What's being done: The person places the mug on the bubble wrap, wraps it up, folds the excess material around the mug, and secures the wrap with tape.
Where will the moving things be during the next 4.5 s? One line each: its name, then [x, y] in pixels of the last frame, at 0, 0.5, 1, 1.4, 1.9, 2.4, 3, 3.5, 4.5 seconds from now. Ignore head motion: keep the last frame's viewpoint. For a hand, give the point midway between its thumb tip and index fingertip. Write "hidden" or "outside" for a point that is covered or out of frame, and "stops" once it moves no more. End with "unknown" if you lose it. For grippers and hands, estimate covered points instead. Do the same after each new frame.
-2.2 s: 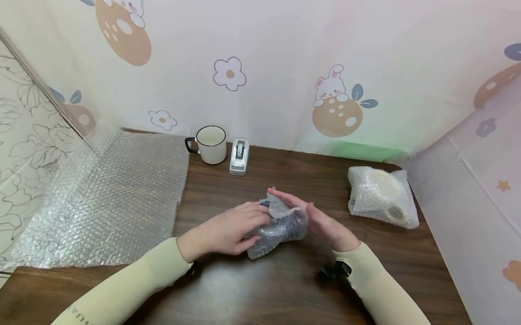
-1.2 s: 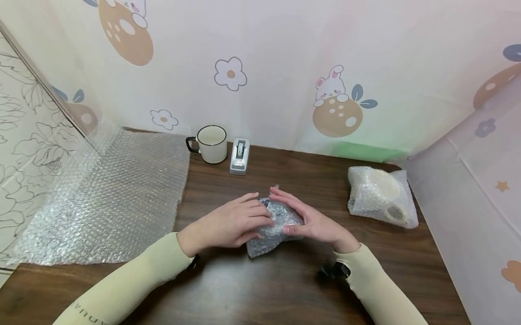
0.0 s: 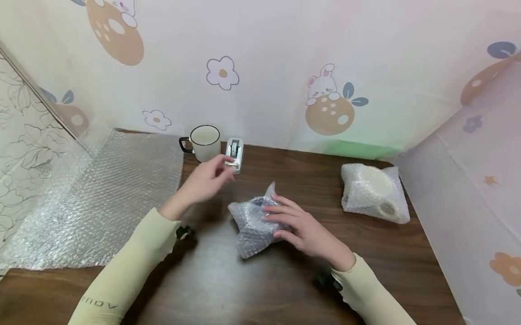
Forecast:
strip of clear tape: hidden hidden hidden hidden hidden [231, 171] [230, 172] [226, 174] [262, 207]
left hand: [245, 168] [237, 158] [242, 163] [242, 163] [249, 167] [237, 176] [234, 176] [231, 176] [264, 224]

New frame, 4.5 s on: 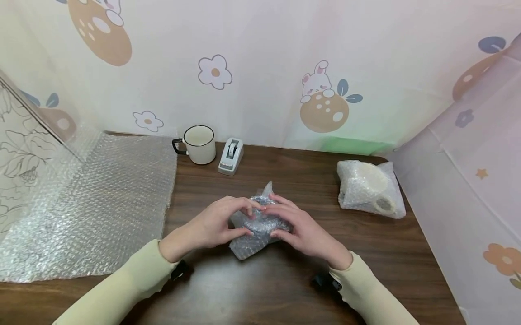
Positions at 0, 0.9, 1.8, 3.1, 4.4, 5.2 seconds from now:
strip of clear tape: [260, 209] [267, 202] [273, 208] [255, 218] hidden hidden
right hand: [274, 225] [281, 208] [300, 209] [266, 217] [277, 198] [277, 219]

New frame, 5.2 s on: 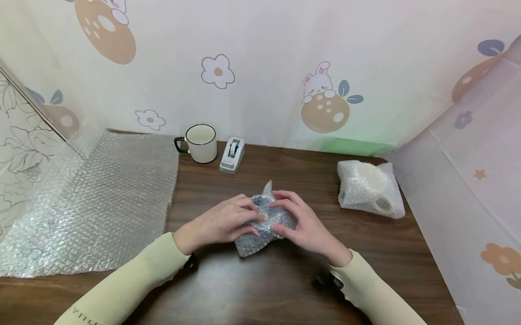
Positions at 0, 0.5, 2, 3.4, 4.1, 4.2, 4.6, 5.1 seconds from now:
bubble-wrapped dark blue mug: [264, 222] [260, 221] [330, 226] [375, 230] [369, 231] stops
bubble wrap sheet: [95, 202] [95, 202] [100, 203] [146, 232] [208, 249] [205, 249] [234, 250] [241, 247]
left hand: [269, 229] [266, 220] [157, 192] [171, 217] [207, 237] [207, 237] [238, 237] [235, 205]
right hand: [278, 218] [269, 226] [345, 234] [398, 218] [327, 226] [311, 231] [287, 244] [292, 248]

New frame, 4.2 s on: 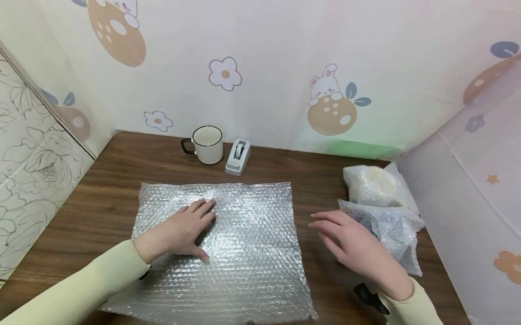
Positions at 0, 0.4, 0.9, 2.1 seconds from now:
bubble wrap sheet: [220, 250] [248, 251] [256, 248] [258, 249]
left hand: [220, 239] [250, 238] [246, 207] [200, 148]
right hand: [324, 233] [299, 246] [304, 250] [304, 250]

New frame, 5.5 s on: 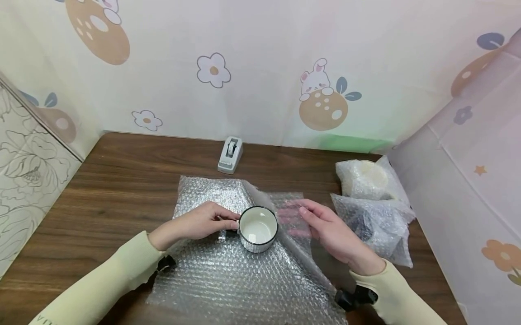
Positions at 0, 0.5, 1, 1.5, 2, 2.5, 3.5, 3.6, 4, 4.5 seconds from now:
bubble wrap sheet: [247, 250] [245, 253] [244, 253] [238, 253] [237, 252] [237, 252] [246, 267] stops
left hand: [247, 225] [249, 225] [249, 225] [245, 221] [188, 176] [210, 177] [265, 239] [264, 241] [263, 248] [238, 222]
right hand: [300, 209] [289, 231] [282, 238] [278, 246] [276, 242] [279, 246] [276, 228] [276, 232] [273, 244] [273, 244]

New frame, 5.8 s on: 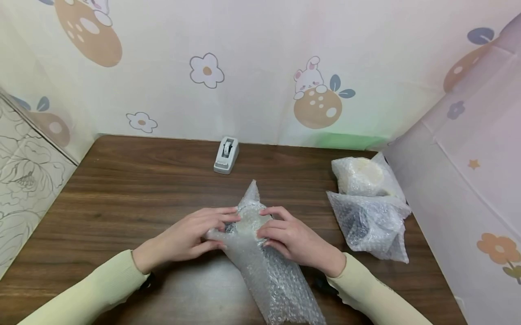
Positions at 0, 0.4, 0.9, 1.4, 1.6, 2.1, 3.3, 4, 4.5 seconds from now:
left hand: [231, 243] [239, 226] [243, 216] [251, 211] [249, 210] [248, 232] [259, 239] stops
right hand: [268, 242] [271, 225] [281, 223] [272, 229] [270, 227] [272, 229] [273, 231] [284, 230] [306, 273]

